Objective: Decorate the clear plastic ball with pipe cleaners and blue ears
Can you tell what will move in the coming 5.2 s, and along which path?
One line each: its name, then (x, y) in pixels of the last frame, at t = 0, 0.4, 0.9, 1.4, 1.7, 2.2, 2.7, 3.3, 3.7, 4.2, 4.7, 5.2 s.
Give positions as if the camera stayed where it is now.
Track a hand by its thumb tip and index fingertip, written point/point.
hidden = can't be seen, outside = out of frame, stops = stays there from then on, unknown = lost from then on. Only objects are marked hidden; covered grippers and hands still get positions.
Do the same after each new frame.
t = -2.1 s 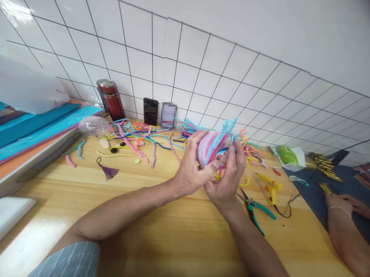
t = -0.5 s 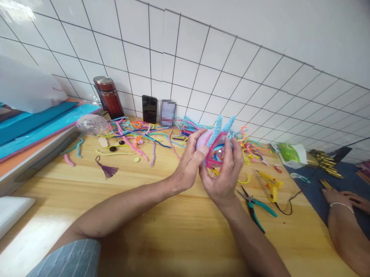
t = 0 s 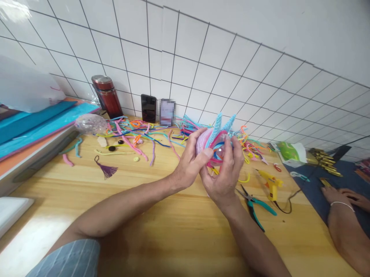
clear ball with pipe cleaners and blue ears: (214, 148) (212, 145) (221, 159) (220, 165) (220, 166) (221, 166) (212, 164) (194, 182) (196, 185) (193, 184) stops
left hand: (211, 148)/(207, 130) (206, 140)/(204, 128) (213, 149)/(214, 142) (215, 153)/(216, 154) (214, 155)/(217, 154) (215, 157)/(216, 146) (208, 161)/(210, 149) (181, 175)/(182, 163) (196, 196)/(200, 187) (187, 191)/(198, 184) (185, 189)/(197, 182) (192, 190)/(196, 178)
right hand: (201, 160)/(229, 141) (210, 161)/(236, 138) (241, 168)/(240, 158) (237, 175)/(241, 163) (237, 177)/(238, 165) (231, 177)/(237, 163) (214, 177)/(222, 158) (197, 193)/(206, 175) (195, 195)/(204, 175) (203, 188)/(200, 179) (200, 188)/(197, 178) (196, 191)/(194, 181)

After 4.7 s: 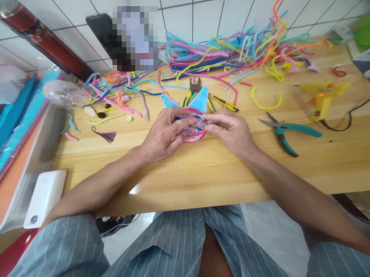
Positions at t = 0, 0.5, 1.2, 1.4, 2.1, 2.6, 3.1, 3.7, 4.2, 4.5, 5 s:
left hand: (185, 132)/(198, 120) (194, 132)/(197, 117) (192, 131)/(196, 117) (192, 131)/(195, 116) (191, 131)/(196, 116) (177, 117)/(187, 110) (182, 122)/(196, 122) (181, 128)/(199, 129) (185, 130)/(199, 129) (184, 130)/(198, 133) (173, 132)/(195, 134)

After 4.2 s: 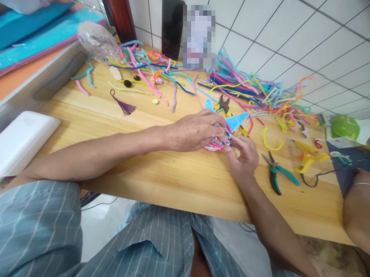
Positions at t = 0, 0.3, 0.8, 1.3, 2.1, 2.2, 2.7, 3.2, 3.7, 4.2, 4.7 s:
clear ball with pipe cleaners and blue ears: (217, 136) (217, 137) (216, 137) (214, 137) (215, 137) (216, 136) (217, 137) (221, 141) (219, 139) (229, 140) (231, 144)
left hand: (211, 138)/(223, 142) (212, 137)/(221, 145) (204, 135)/(225, 146) (211, 135)/(225, 146) (214, 134)/(226, 140) (217, 134)/(224, 138) (219, 133)/(225, 135) (220, 142)/(232, 133) (222, 154)/(220, 122) (230, 154)/(229, 135) (234, 154)/(233, 132)
right hand: (226, 146)/(227, 137) (225, 146)/(227, 137) (225, 146)/(227, 137) (224, 147)/(228, 137) (224, 148)/(228, 139) (224, 148)/(228, 139) (224, 149)/(231, 136) (220, 149)/(224, 136) (227, 150)/(231, 143) (231, 151)/(238, 141) (235, 150)/(241, 143)

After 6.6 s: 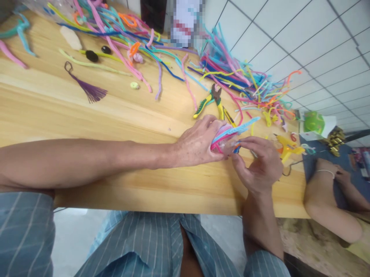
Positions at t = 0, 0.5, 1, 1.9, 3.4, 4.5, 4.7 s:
left hand: (227, 155)/(227, 129) (228, 155)/(226, 129) (228, 156)/(226, 130) (224, 156)/(229, 130) (228, 144)/(225, 127) (224, 143)/(222, 124) (224, 143)/(222, 123)
right hand: (230, 151)/(238, 144) (228, 152)/(227, 145) (228, 150)/(226, 143) (227, 149)/(225, 145) (229, 148)/(234, 138) (226, 146)/(230, 135) (226, 145)/(234, 133)

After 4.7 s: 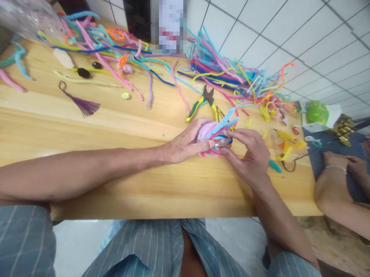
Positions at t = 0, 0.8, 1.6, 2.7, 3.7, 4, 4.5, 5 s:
clear ball with pipe cleaners and blue ears: (214, 139) (213, 139) (214, 139) (214, 133) (216, 132) (215, 132) (212, 130) (212, 129)
left hand: (216, 144)/(214, 124) (213, 145)/(212, 123) (213, 143)/(211, 122) (212, 128)/(210, 118) (212, 132)/(212, 116) (211, 133)/(210, 115) (209, 132)/(208, 113) (210, 130)/(208, 113)
right hand: (220, 146)/(225, 134) (227, 144)/(229, 143) (228, 145)/(231, 140) (218, 150)/(233, 132) (216, 151)/(232, 137) (213, 149)/(230, 137) (213, 146)/(224, 134) (214, 145)/(224, 133)

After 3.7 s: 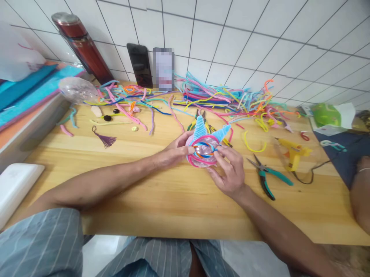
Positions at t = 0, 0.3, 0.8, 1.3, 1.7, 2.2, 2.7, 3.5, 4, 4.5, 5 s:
left hand: (197, 151)/(201, 136) (197, 151)/(200, 135) (196, 150)/(198, 133) (197, 148)/(199, 133) (196, 150)/(198, 133) (196, 154)/(198, 138) (196, 151)/(199, 133) (194, 149)/(200, 134) (197, 151)/(201, 135) (200, 158)/(201, 134) (201, 159)/(202, 134)
right hand: (207, 166)/(213, 154) (206, 165)/(213, 153) (207, 162)/(209, 151) (208, 161)/(209, 150) (207, 162)/(209, 150) (207, 168)/(208, 154) (204, 165)/(210, 151) (204, 164)/(209, 152) (207, 167)/(219, 149) (212, 159)/(212, 150) (212, 160)/(209, 148)

